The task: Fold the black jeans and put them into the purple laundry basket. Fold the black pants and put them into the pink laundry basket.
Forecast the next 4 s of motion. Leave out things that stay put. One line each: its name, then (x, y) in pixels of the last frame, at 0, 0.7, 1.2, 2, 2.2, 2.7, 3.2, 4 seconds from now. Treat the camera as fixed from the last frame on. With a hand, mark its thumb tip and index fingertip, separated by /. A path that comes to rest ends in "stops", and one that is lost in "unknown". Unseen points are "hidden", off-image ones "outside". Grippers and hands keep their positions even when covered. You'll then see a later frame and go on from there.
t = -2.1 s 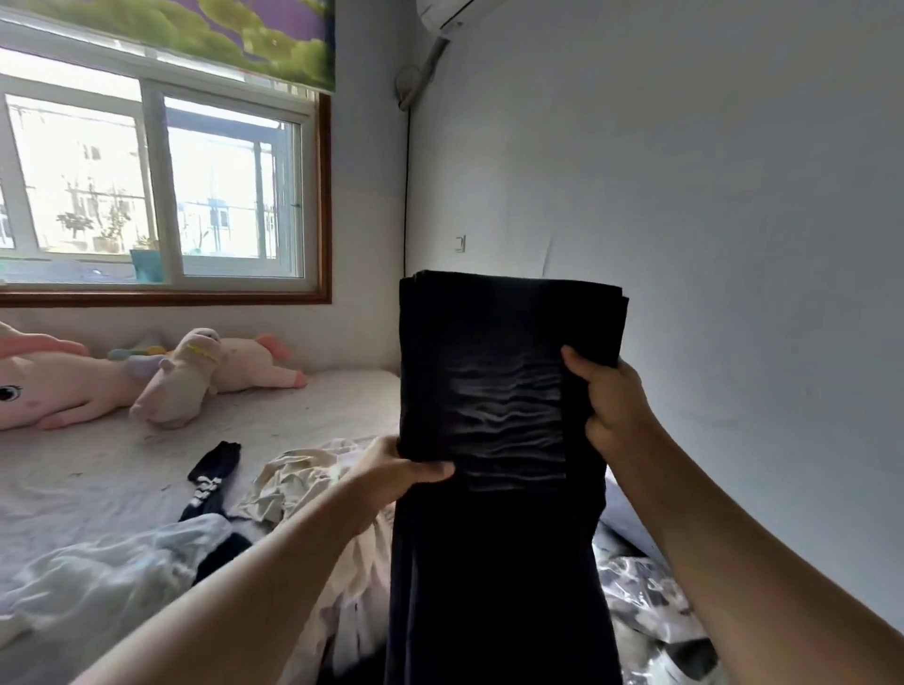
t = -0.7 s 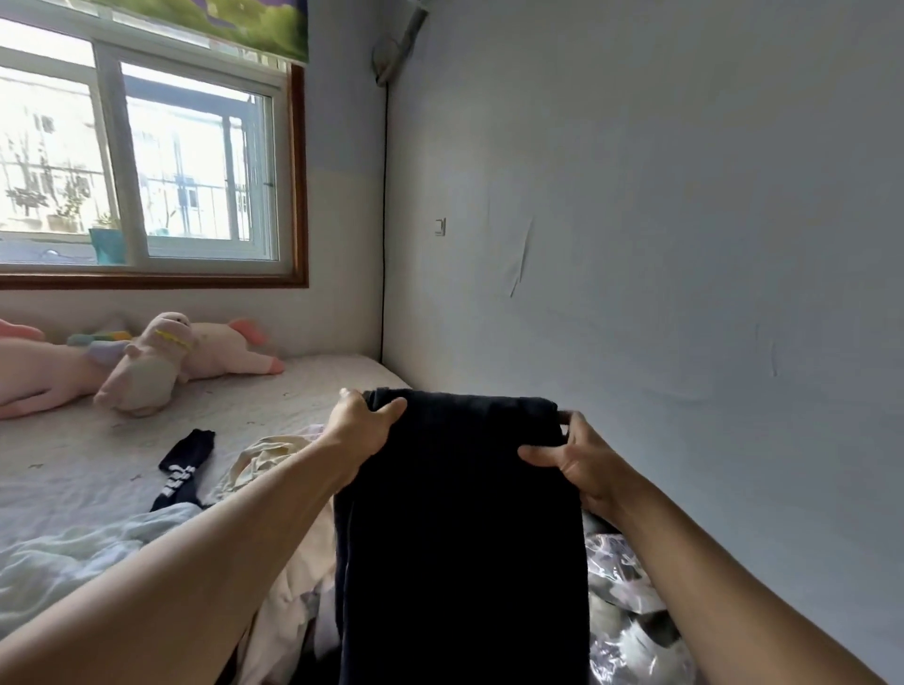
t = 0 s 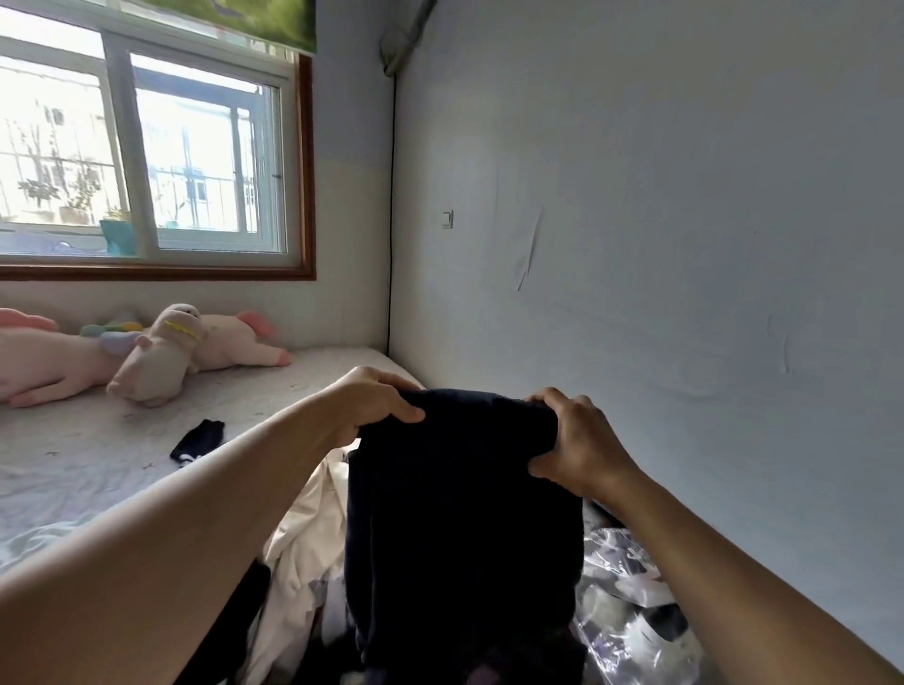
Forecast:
black jeans with faded creases: (463, 523) (447, 545) outside outside outside outside stops
left hand: (421, 421)/(431, 399) (447, 442)/(458, 413) (348, 597)/(351, 553) outside outside outside outside outside
right hand: (527, 461)/(521, 402) (510, 506)/(500, 419) (399, 595)/(400, 560) outside outside outside outside outside

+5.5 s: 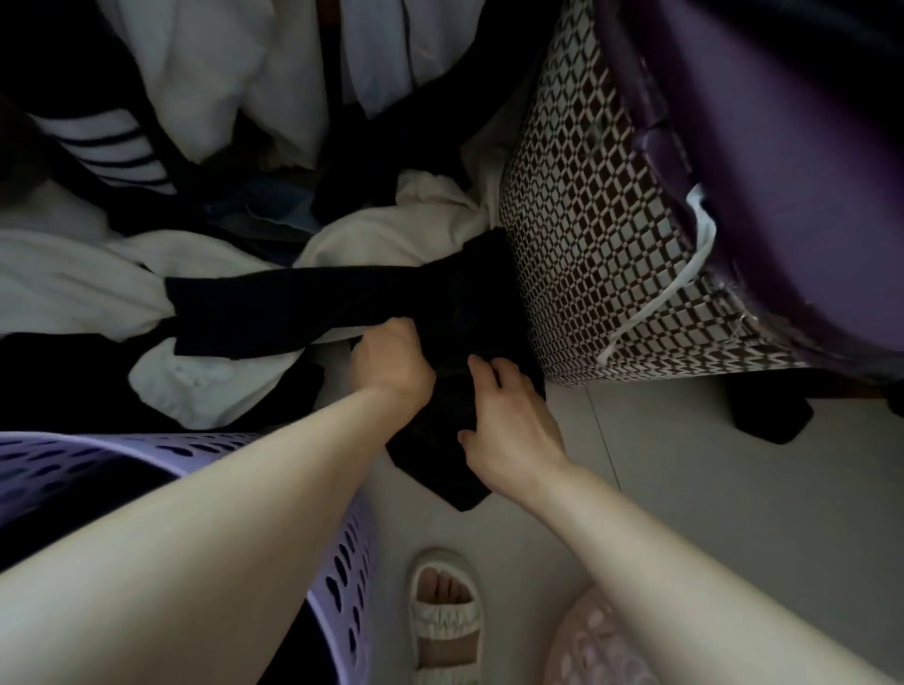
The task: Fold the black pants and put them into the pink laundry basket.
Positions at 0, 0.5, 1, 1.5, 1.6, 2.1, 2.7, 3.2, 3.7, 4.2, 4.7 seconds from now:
black drawstring pants: (449, 360) (375, 414) hidden hidden hidden hidden hidden hidden hidden hidden hidden
left hand: (420, 359)/(410, 353) (398, 167)/(442, 155) unknown
right hand: (458, 426)/(470, 345) (439, 316)/(447, 265) unknown

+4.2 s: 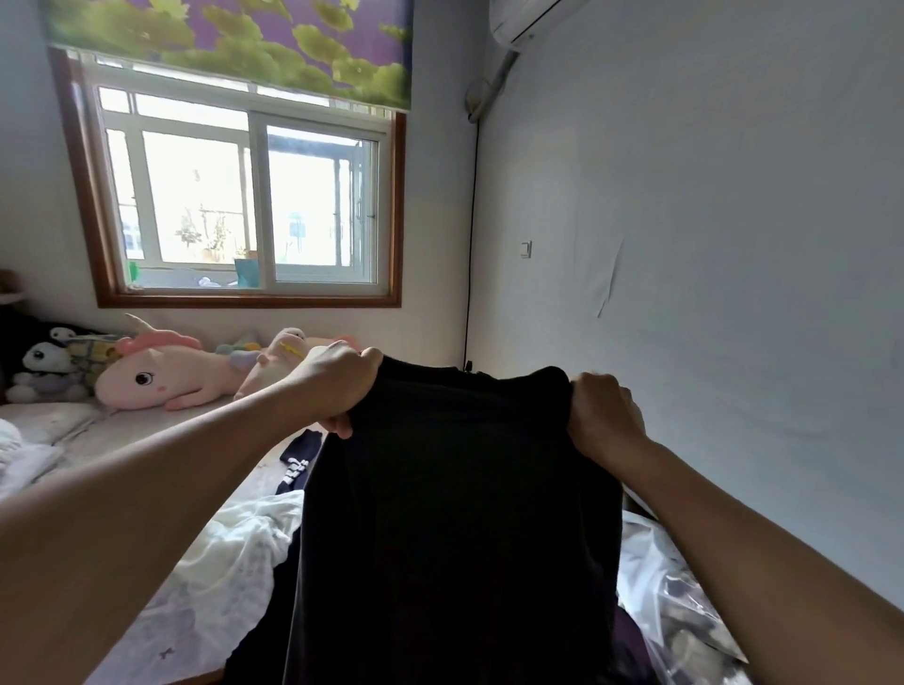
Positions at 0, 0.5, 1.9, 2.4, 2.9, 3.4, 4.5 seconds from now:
black drawstring pants: (459, 525) (461, 528) (477, 505) (489, 492) (489, 486) (515, 511) (496, 616)
left hand: (363, 354)/(356, 378) (365, 372)/(364, 400) (464, 356)/(489, 357) (503, 416)/(496, 391) (495, 358)/(501, 362) (537, 426)/(525, 413) (512, 497)/(510, 466)
right hand: (579, 396)/(573, 407) (596, 392)/(582, 393) (494, 352)/(487, 359) (531, 309)/(526, 320) (505, 426)/(515, 419) (518, 402)/(529, 398) (530, 531)/(536, 493)

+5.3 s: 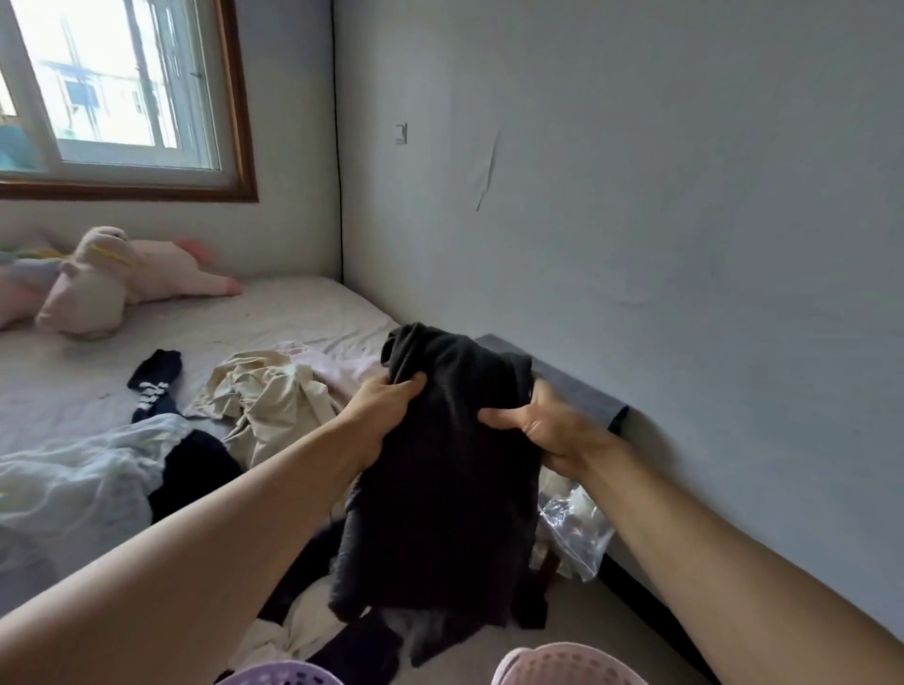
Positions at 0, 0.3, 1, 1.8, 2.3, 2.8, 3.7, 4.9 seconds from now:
black drawstring pants: (445, 487) (480, 516) (563, 636) outside outside stops
black pants with white label: (451, 501) (451, 501) (451, 501) (451, 501) (451, 501) (451, 501) (451, 501) (438, 533)
left hand: (429, 372)/(432, 384) (459, 479)/(463, 390) (571, 592)/(569, 531) outside/(610, 667) outside/(574, 676) (511, 617)/(510, 589) (448, 513)/(449, 497) (449, 474)/(450, 465)
right hand: (463, 419)/(494, 372) (485, 420)/(506, 377) (606, 599)/(620, 569) outside/(651, 682) outside (539, 616)/(541, 597) (462, 512)/(469, 495) (452, 458)/(451, 467)

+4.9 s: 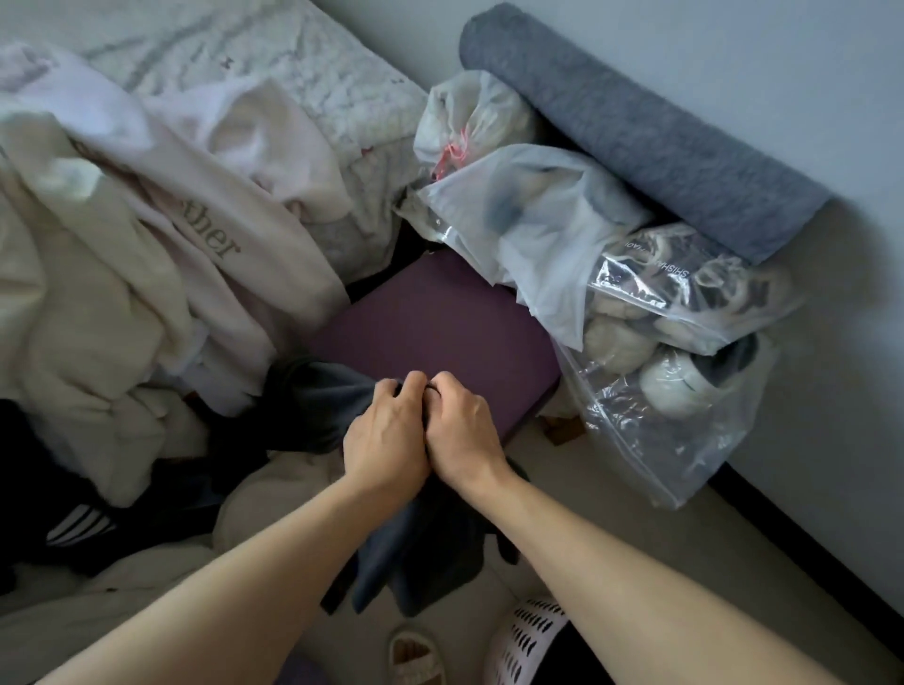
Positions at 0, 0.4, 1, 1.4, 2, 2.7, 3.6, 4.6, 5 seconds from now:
black pants with white label: (410, 487) (341, 558) outside hidden hidden hidden hidden hidden hidden
left hand: (422, 417)/(422, 392) (252, 440)/(279, 411) unknown
right hand: (427, 382)/(424, 401) (344, 461)/(294, 428) unknown

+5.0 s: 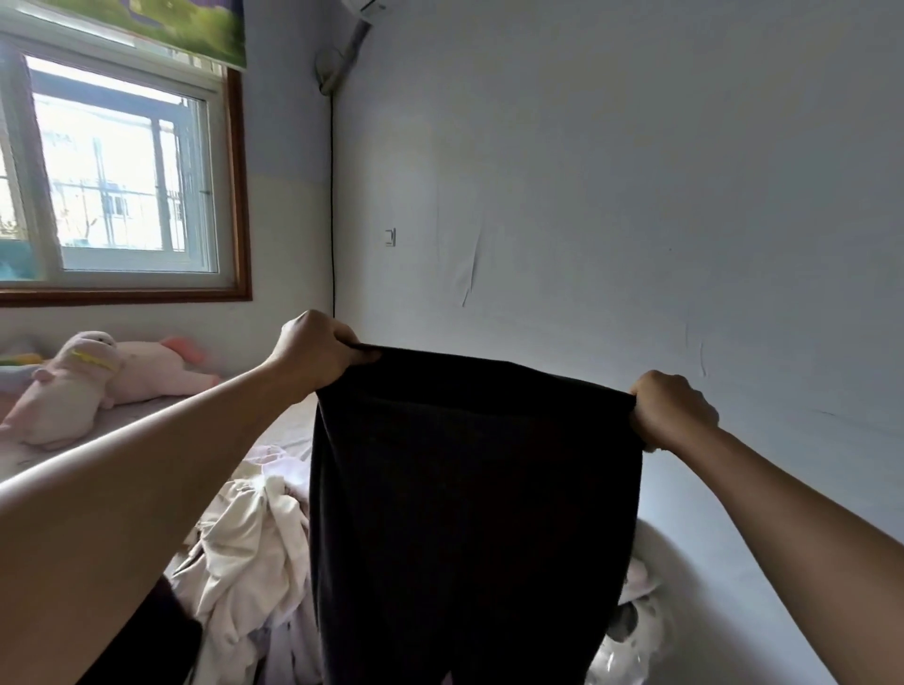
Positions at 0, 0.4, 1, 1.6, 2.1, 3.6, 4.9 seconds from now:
black pants with white label: (469, 516) (453, 514) (449, 519) (451, 502) (446, 504) (471, 488) (439, 522)
left hand: (381, 352)/(363, 357) (317, 363)/(334, 373) (301, 361)/(341, 364) (290, 348)/(325, 359) (354, 358)/(339, 365) (477, 365)/(483, 347) (410, 415)/(420, 431)
right hand: (658, 426)/(641, 422) (621, 412)/(607, 399) (604, 400)/(599, 415) (581, 431)/(582, 395) (577, 392)/(599, 413) (501, 381)/(486, 353) (517, 456)/(522, 369)

